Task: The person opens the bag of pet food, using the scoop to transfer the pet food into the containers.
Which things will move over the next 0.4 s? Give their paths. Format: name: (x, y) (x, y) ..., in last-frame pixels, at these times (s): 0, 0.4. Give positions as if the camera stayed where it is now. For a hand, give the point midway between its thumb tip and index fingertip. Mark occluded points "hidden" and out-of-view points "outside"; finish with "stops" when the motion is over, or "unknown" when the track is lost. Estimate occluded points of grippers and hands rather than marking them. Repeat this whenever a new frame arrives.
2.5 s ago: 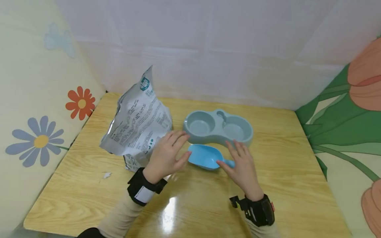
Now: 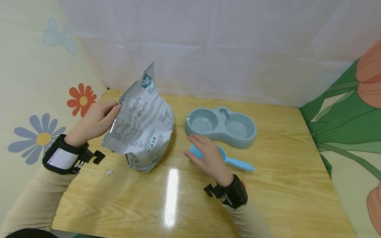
right hand: (193, 145) (171, 136)

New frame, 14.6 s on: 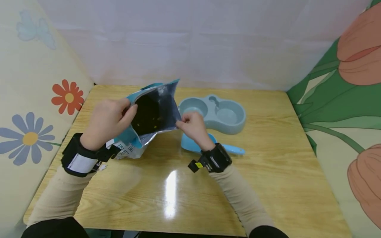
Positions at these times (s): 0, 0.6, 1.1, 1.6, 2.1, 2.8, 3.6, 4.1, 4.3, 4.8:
silver and teal pet food bag: (146, 120) (145, 120) (145, 120) (146, 120) (146, 120) (146, 122) (144, 125) (142, 125) (142, 125) (139, 125)
blue plastic scoop: (208, 143) (208, 143) (208, 143) (206, 144) (207, 144) (210, 145) (215, 128) (207, 115) (199, 113) (172, 113)
right hand: (190, 125) (214, 135) (231, 141) (235, 149) (234, 152) (240, 153) (245, 141) (242, 125) (240, 122) (219, 116)

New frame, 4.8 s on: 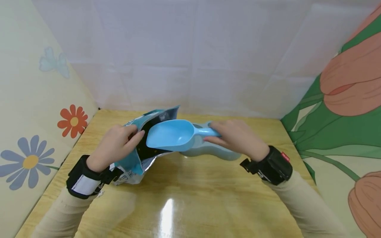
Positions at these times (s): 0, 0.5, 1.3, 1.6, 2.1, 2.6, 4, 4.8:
blue plastic scoop: (179, 136) (172, 136) (159, 140) (159, 142) (157, 145) (156, 146) (152, 142) (157, 138)
right hand: (218, 139) (209, 137) (181, 138) (177, 136) (173, 136) (170, 138) (169, 142) (181, 144)

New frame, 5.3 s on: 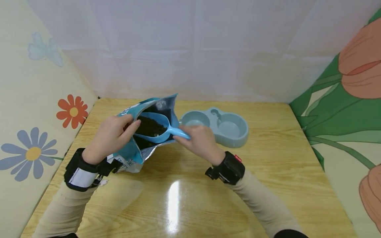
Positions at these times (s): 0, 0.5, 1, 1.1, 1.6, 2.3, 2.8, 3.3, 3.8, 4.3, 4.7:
blue plastic scoop: (160, 129) (164, 128) (166, 128) (166, 128) (169, 127) (183, 126) (203, 121) (215, 118) (213, 122) (210, 124) (207, 123)
right hand: (183, 133) (191, 135) (194, 137) (193, 137) (198, 137) (216, 136) (234, 133) (246, 132) (238, 131) (235, 131) (229, 126)

